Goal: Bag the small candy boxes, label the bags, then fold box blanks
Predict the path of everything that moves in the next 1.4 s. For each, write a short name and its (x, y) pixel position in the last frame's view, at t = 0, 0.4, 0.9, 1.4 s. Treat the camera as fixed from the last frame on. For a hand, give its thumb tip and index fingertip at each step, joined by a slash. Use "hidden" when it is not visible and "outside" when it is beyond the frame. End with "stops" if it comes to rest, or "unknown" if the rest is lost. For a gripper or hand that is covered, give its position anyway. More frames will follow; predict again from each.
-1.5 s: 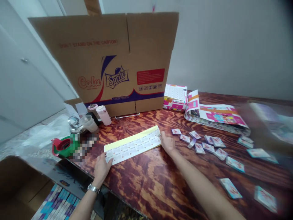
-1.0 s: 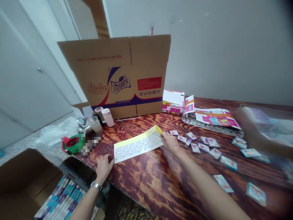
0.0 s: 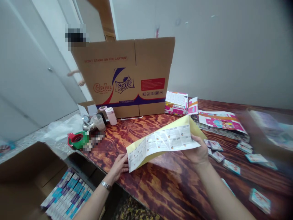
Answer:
label sheet with yellow backing: (163, 141) (158, 140) (151, 157) (155, 156)
left hand: (128, 154)/(128, 157) (123, 148)/(122, 146) (123, 157)/(121, 148) (123, 153)/(121, 147)
right hand: (190, 135)/(183, 129) (194, 136)/(184, 130) (188, 155)/(183, 145) (188, 151)/(184, 147)

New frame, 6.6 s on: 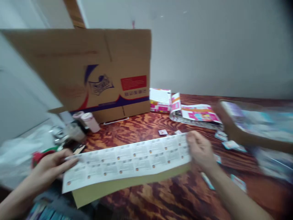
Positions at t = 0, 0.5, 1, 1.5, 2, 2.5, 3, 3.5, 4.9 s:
label sheet with yellow backing: (128, 168) (131, 165) (131, 165) (126, 164) (128, 164) (129, 162) (130, 160) (129, 163) (121, 147)
phone in black floral case: hidden (70, 158) (70, 158) (70, 158) (70, 158) (70, 158) (70, 158) (70, 158) (74, 152)
left hand: (77, 162)/(69, 167) (100, 159)/(95, 162) (126, 167)/(128, 155) (128, 168)/(131, 157) unknown
right hand: (185, 134)/(184, 141) (157, 141)/(159, 144) (154, 142)/(157, 144) (128, 166)/(127, 155) (137, 158)/(136, 145) (134, 165)/(133, 149) unknown

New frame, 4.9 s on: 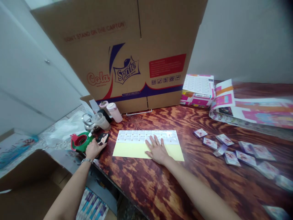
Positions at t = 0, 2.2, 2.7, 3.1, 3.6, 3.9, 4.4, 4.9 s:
label sheet with yellow backing: (147, 145) hidden (148, 138) (141, 135) stops
pink bottle with white lid: (114, 112) (113, 121) (116, 120) hidden hidden hidden hidden hidden
left hand: (107, 142)/(96, 139) (120, 123)/(112, 122) (119, 121)/(111, 117) unknown

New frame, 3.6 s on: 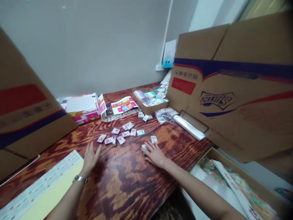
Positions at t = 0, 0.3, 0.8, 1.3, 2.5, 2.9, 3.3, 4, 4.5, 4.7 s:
clear plastic bag of candy boxes: (166, 115) (166, 115) (166, 115) (166, 114) (152, 118) (109, 161) (100, 189) (99, 196) (99, 196) (102, 195)
left hand: (101, 147)/(94, 142) (116, 134)/(112, 132) (124, 131)/(120, 128) (137, 150)/(136, 138) (151, 144)/(150, 134) (92, 174)/(99, 169) (68, 206)/(72, 199) outside outside/(116, 202) (116, 213)/(113, 193)
right hand: (146, 159)/(142, 149) (156, 137)/(155, 131) (148, 119)/(147, 114) (163, 117)/(166, 110) (153, 104)/(151, 105) (116, 142)/(113, 144) outside (126, 207)/(113, 210) (123, 184)/(119, 182) (128, 178)/(123, 177)

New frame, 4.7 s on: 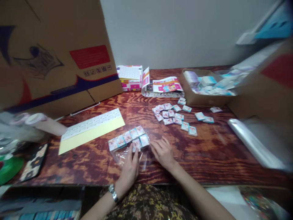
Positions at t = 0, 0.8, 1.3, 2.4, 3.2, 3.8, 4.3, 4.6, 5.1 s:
stack of teal candy boxes: hidden (184, 126) (179, 118) (195, 129) (177, 116) (168, 141) (168, 141) (169, 141) (145, 162)
left hand: (136, 161)/(138, 149) (137, 153)/(141, 143) (138, 154)/(140, 143) (138, 153)/(140, 143) (138, 153)/(140, 143) (139, 153)/(140, 143) (139, 154)/(140, 143) (139, 154)/(140, 143) (132, 160)/(129, 146)
right hand: (152, 146)/(148, 143) (182, 128)/(184, 122) (176, 123)/(172, 118) (194, 129)/(195, 122) (179, 119)/(173, 110) (166, 146)/(166, 133) (171, 147)/(168, 139) (169, 147)/(167, 138) (150, 169)/(144, 156)

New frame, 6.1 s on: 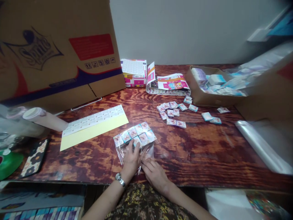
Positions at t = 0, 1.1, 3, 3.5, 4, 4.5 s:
stack of purple candy boxes: hidden (176, 120) (173, 133) (172, 132) (172, 135) (133, 157)
right hand: (145, 169)/(139, 164) (177, 123)/(174, 115) (176, 137)/(174, 129) (171, 138)/(170, 130) (171, 143)/(172, 132) (138, 164)/(132, 154)

